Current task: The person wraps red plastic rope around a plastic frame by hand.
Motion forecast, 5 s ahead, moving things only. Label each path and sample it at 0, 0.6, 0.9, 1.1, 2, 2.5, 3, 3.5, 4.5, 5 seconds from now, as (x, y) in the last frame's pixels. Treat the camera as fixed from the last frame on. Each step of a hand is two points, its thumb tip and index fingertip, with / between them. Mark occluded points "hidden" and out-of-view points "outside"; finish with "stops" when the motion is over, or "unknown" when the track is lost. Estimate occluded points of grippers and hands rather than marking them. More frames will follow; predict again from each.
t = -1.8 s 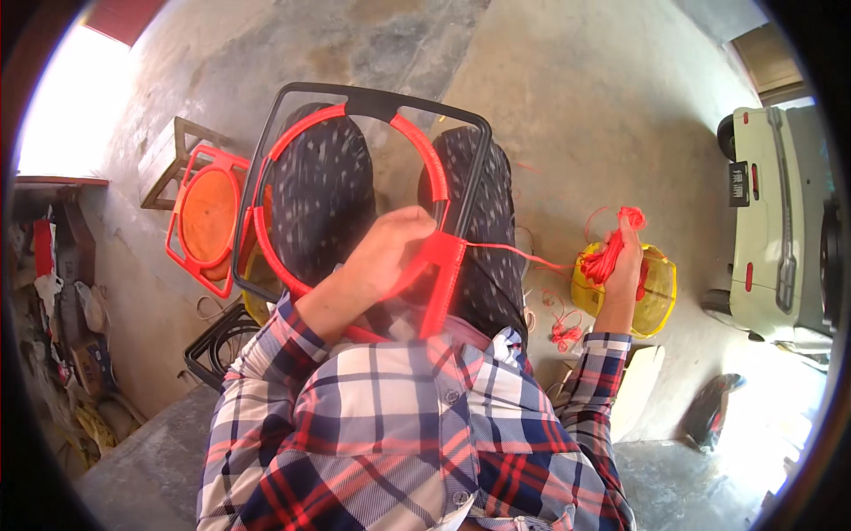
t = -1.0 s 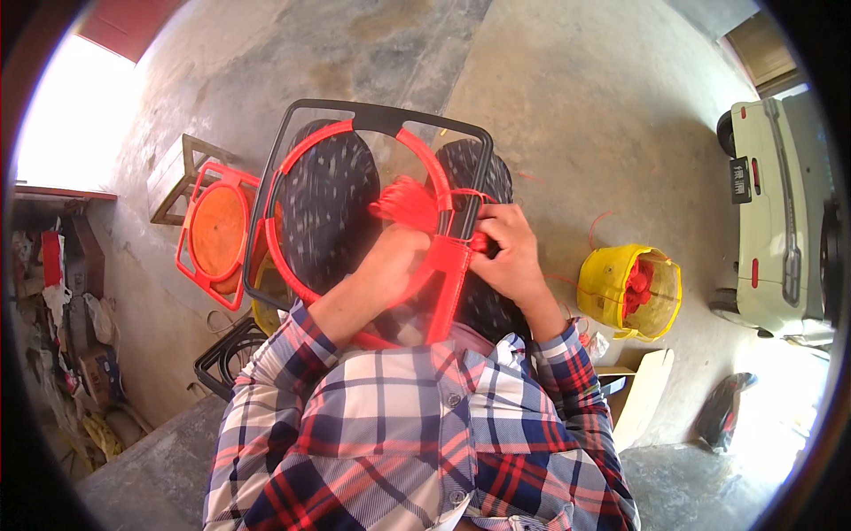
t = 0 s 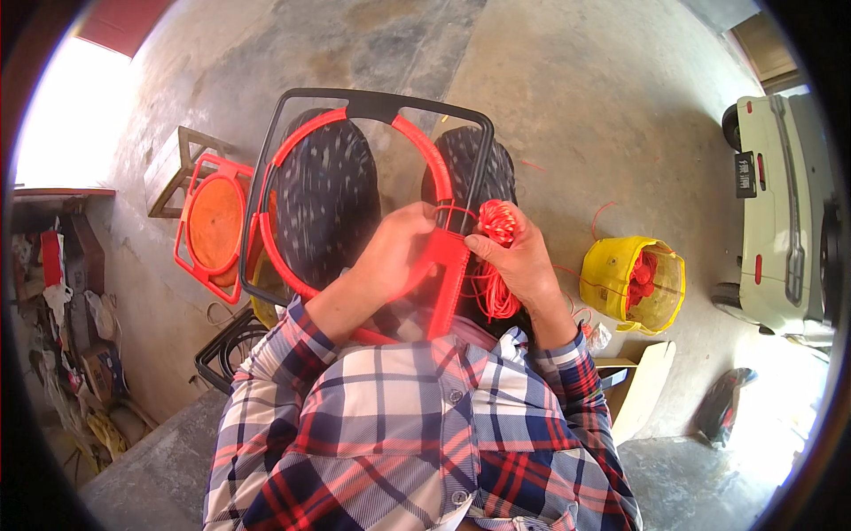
bundle of red plastic rope: (499, 256) (514, 261) (532, 269) (632, 252) (458, 231) (538, 230) (572, 253) (545, 265) (415, 183) (660, 289)
left hand: (428, 223)/(445, 222) (434, 233)/(448, 227) (441, 237)/(440, 236) (433, 219)/(444, 224) (410, 199)/(426, 199) (408, 198)/(420, 195) (426, 193)/(455, 189) (429, 225)/(452, 218) (437, 235)/(449, 217) (433, 220)/(453, 206)
right hand: (470, 239)/(477, 224) (495, 240)/(503, 232) (519, 247)/(522, 231) (641, 219)/(642, 230) (487, 207)/(511, 153) (544, 225)/(547, 221) (567, 231)/(562, 230) (532, 248)/(537, 262) (461, 237)/(473, 213) (693, 277)/(686, 258)

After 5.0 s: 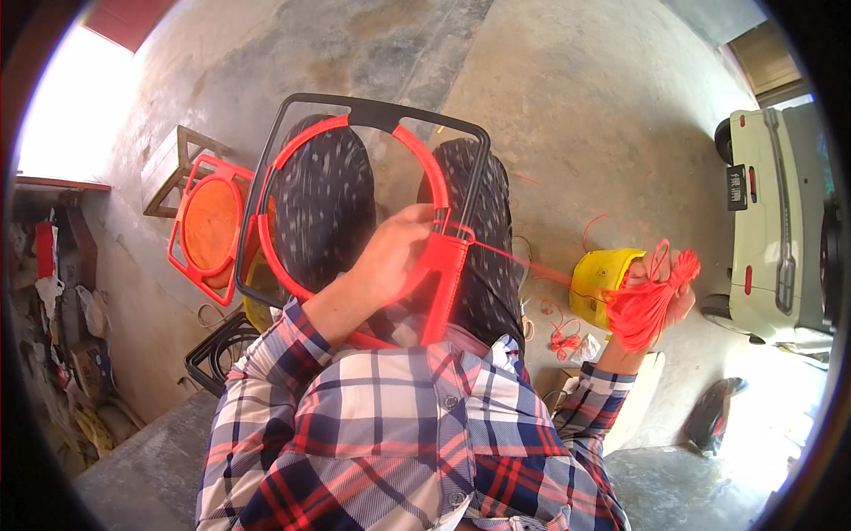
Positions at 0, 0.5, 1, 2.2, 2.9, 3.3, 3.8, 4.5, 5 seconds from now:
bundle of red plastic rope: (649, 297) (515, 245) (662, 288) (498, 249) (536, 256) (604, 273) (539, 310) (449, 191) (455, 205)
left hand: (429, 229)/(449, 216) (434, 239)/(443, 238) (421, 205)/(445, 216) (399, 202)/(417, 206) (416, 193)/(455, 206) (424, 222)/(450, 212) (424, 223)/(451, 209) (415, 225)/(416, 196) (440, 232)/(450, 218)
right hand: (681, 286)/(674, 267) (493, 233)/(496, 222) (693, 272)/(689, 261) (512, 246)/(518, 235) (524, 238)/(512, 233) (602, 251)/(604, 263) (526, 305)/(529, 311) (462, 205)/(471, 177) (479, 238)/(488, 220)

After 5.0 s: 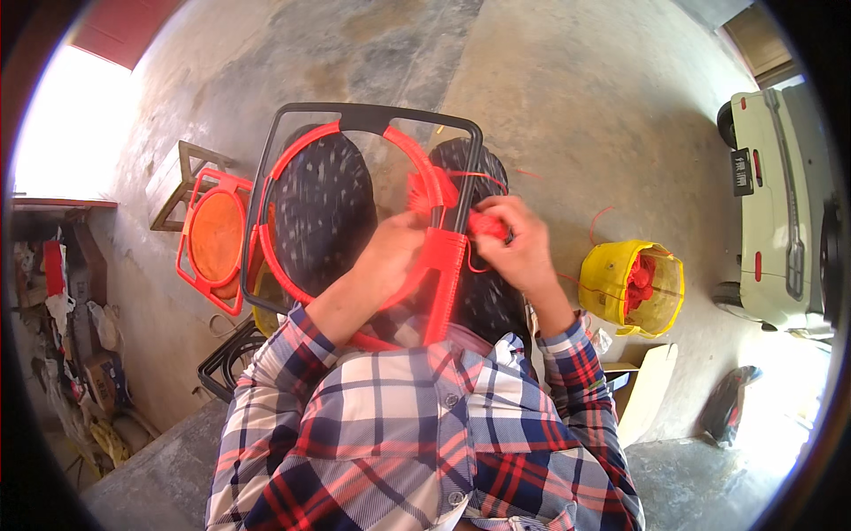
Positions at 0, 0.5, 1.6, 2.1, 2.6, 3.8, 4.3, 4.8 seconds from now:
bundle of red plastic rope: (452, 206) (649, 276) (502, 263) (482, 242) (453, 234) (507, 244) (486, 255) (573, 250)
left hand: (437, 233)/(447, 219) (430, 224)/(449, 213) (434, 233)/(437, 220) (414, 198)/(451, 217) (413, 223)/(429, 220) (427, 221)/(438, 229) (432, 234)/(437, 239) (426, 228)/(426, 238)
right hand: (477, 238)/(486, 219) (666, 254)/(659, 248) (484, 270)/(475, 236) (468, 250)/(459, 219) (446, 245)/(443, 213) (498, 221)/(499, 225) (463, 245)/(463, 236) (581, 226)/(575, 226)

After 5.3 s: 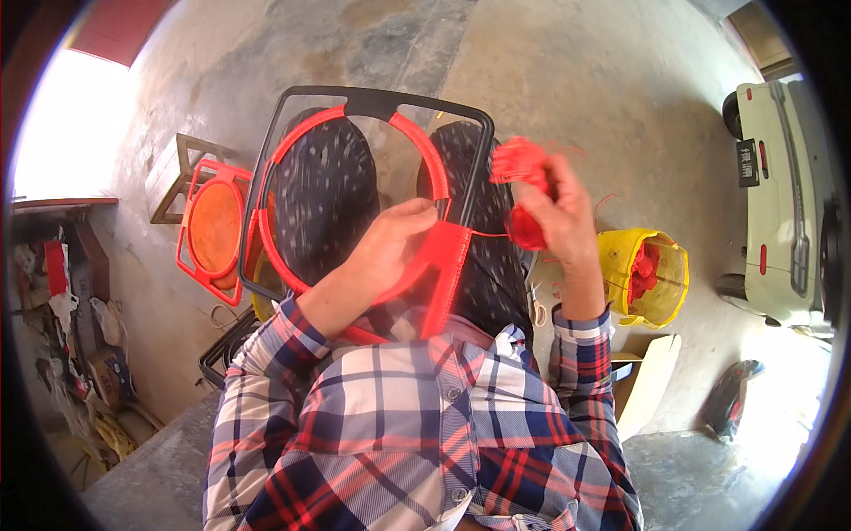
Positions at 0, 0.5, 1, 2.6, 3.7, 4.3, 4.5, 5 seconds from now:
bundle of red plastic rope: (523, 190) (476, 253) (524, 223) (481, 227) (487, 252) (604, 239) (631, 261) (418, 210)
left hand: (431, 211)/(444, 213) (416, 234)/(442, 222) (423, 220)/(440, 217) (422, 233)/(442, 223) (428, 235)/(449, 221) (425, 223)/(451, 211) (426, 224)/(452, 214) (402, 203)/(415, 179)
right hand: (524, 186)/(524, 163) (457, 256)/(471, 231) (516, 208)/(514, 188) (460, 218)/(462, 198) (472, 244)/(469, 218) (608, 216)/(604, 211) (647, 238)/(641, 231) (443, 210)/(426, 187)

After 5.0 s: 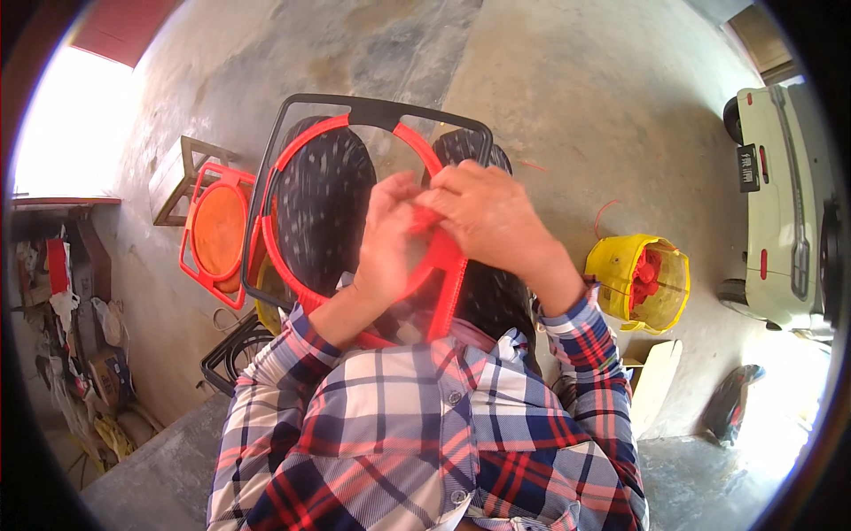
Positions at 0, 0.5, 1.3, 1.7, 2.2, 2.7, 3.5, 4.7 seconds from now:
bundle of red plastic rope: (425, 216) (420, 189) (650, 273) (500, 244) (661, 257) (498, 271) (500, 187) (535, 268)
left hand: (410, 210)/(422, 186) (433, 238)/(451, 207) (421, 206)/(437, 200) (435, 230)/(447, 225) (418, 205)/(440, 223) (425, 191)/(464, 204) (403, 196)/(413, 188) (426, 231)/(453, 216)
right hand: (450, 217)/(434, 194) (492, 226)/(493, 223) (683, 264)/(668, 231) (480, 245)/(481, 225) (668, 229)/(665, 221) (472, 265)/(478, 224) (513, 204)/(523, 173) (516, 252)/(520, 263)

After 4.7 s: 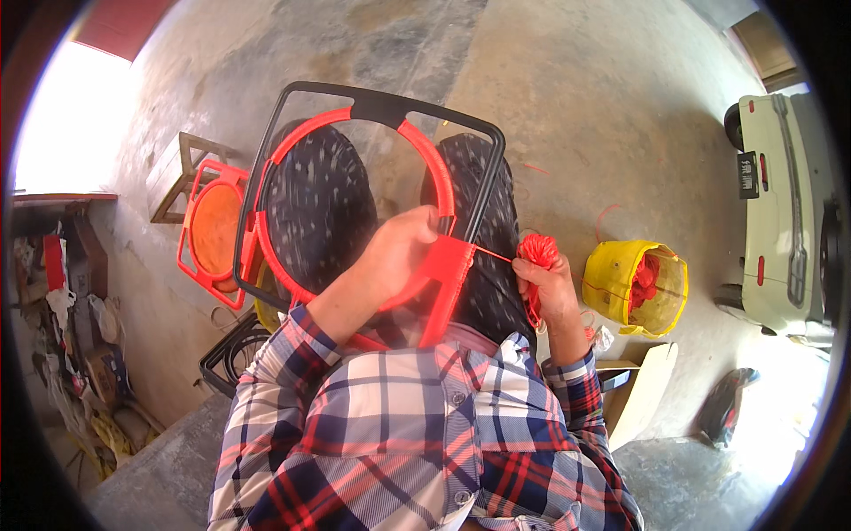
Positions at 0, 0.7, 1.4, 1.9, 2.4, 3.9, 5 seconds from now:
bundle of red plastic rope: (536, 272) (448, 180) (612, 258) (529, 243) (676, 276) (584, 269) (588, 283)
left hand: (428, 236)/(455, 221) (414, 217)/(425, 194) (434, 229)/(455, 220) (446, 234)/(451, 234) (433, 205)/(454, 213) (425, 195)/(438, 188) (430, 220)/(458, 209)
right hand: (517, 256)/(521, 268) (488, 212)/(502, 196) (658, 268)/(649, 241) (499, 237)/(504, 230) (708, 253)/(701, 263) (588, 245)/(581, 247) (592, 259)/(594, 268)

